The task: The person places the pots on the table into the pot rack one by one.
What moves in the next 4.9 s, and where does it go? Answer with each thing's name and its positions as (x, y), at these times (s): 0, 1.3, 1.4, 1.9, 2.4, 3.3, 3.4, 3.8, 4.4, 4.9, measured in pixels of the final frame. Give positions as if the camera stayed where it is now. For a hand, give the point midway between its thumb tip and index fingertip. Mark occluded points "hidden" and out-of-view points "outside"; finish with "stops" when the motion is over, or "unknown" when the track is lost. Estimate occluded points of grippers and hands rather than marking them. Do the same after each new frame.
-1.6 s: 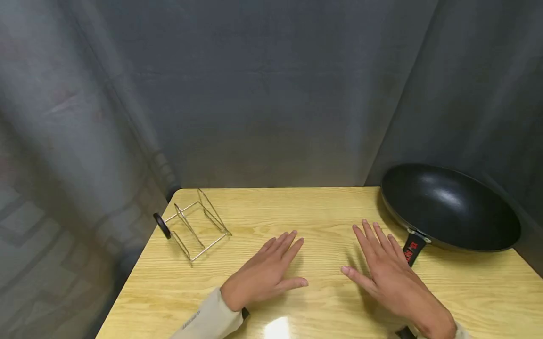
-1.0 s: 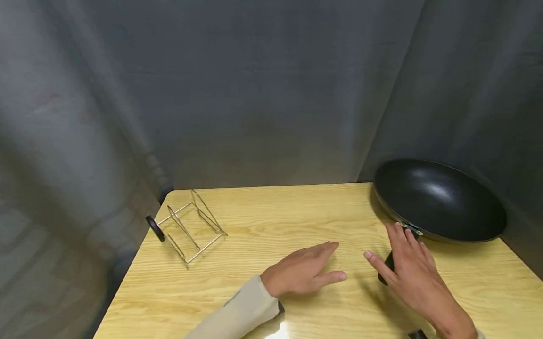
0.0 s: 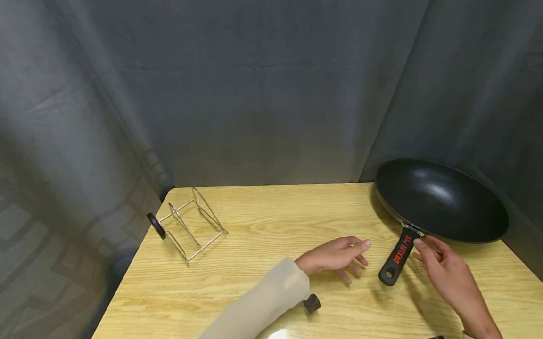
left hand: (375, 248) (419, 258) (420, 260) (426, 256) (428, 257) (421, 257) (420, 260) (417, 268) (413, 270) (409, 276)

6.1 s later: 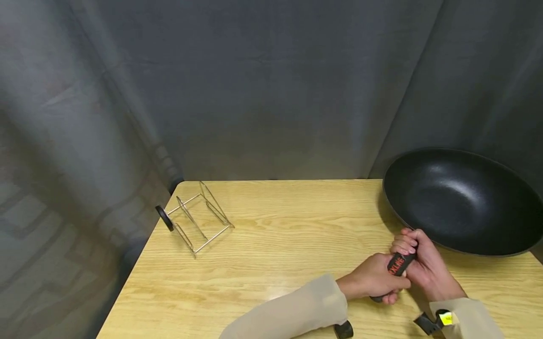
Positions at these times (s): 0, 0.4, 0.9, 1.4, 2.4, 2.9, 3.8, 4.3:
black wok with long handle: (462, 202) (462, 195) (460, 185) (457, 179) (438, 158) (427, 151) (403, 140) (375, 135)
left hand: (411, 289) (410, 289) (411, 289) (406, 290) (388, 285) (377, 285) (349, 274) (332, 269)
right hand: (415, 236) (415, 233) (411, 230) (403, 230) (381, 226) (366, 223) (335, 220) (318, 220)

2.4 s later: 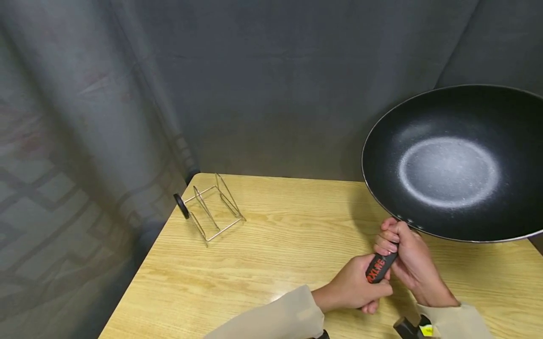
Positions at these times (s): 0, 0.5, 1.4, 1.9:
black wok with long handle: (456, 166) (445, 158) (421, 146) (393, 139)
left hand: (396, 290) (384, 288) (356, 275) (340, 269)
right hand: (393, 230) (378, 226) (346, 221) (328, 219)

